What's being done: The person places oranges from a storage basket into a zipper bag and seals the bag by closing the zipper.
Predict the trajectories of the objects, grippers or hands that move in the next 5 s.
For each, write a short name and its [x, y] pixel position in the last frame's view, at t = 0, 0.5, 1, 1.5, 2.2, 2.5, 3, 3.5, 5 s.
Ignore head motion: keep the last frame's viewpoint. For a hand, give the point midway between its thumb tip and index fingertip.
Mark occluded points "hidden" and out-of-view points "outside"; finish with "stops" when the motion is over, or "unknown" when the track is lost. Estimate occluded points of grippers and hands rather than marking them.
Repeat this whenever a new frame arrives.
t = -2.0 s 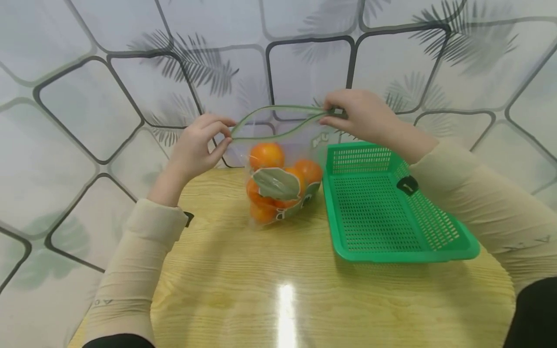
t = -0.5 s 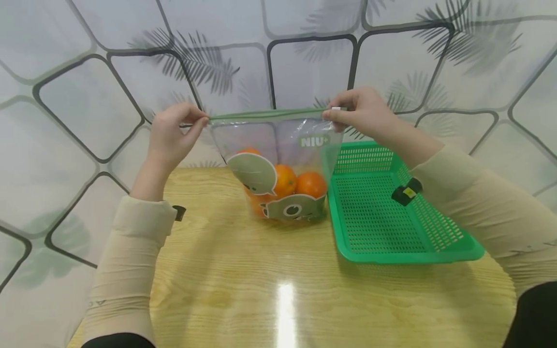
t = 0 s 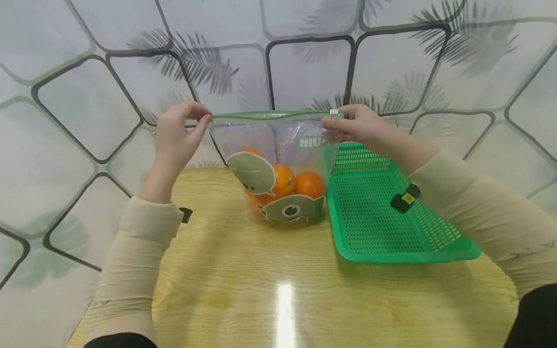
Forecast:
left hand: [209, 114] [218, 112] [270, 107] [325, 104] [333, 115] [329, 113] [323, 117] [309, 117] [263, 121]

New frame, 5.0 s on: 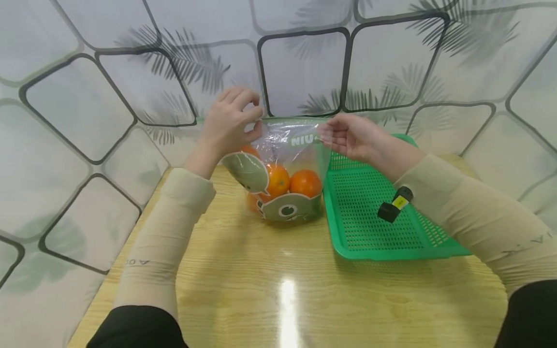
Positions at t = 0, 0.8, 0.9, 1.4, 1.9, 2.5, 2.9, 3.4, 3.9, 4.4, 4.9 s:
left hand: [256, 119] [226, 122] [224, 123] [208, 122] [203, 120] [215, 133] [231, 155] [242, 161] [246, 164] [245, 161] [245, 160]
right hand: [324, 125] [325, 124] [325, 124] [325, 121] [323, 119] [325, 117] [326, 117] [326, 119] [316, 146] [310, 162] [311, 164]

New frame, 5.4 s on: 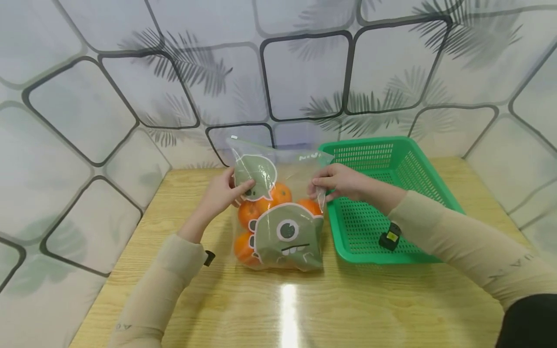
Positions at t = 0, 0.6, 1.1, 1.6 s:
left hand: [252, 178] [252, 181] [256, 190] [274, 209]
right hand: [310, 186] [312, 183] [302, 197] [300, 217]

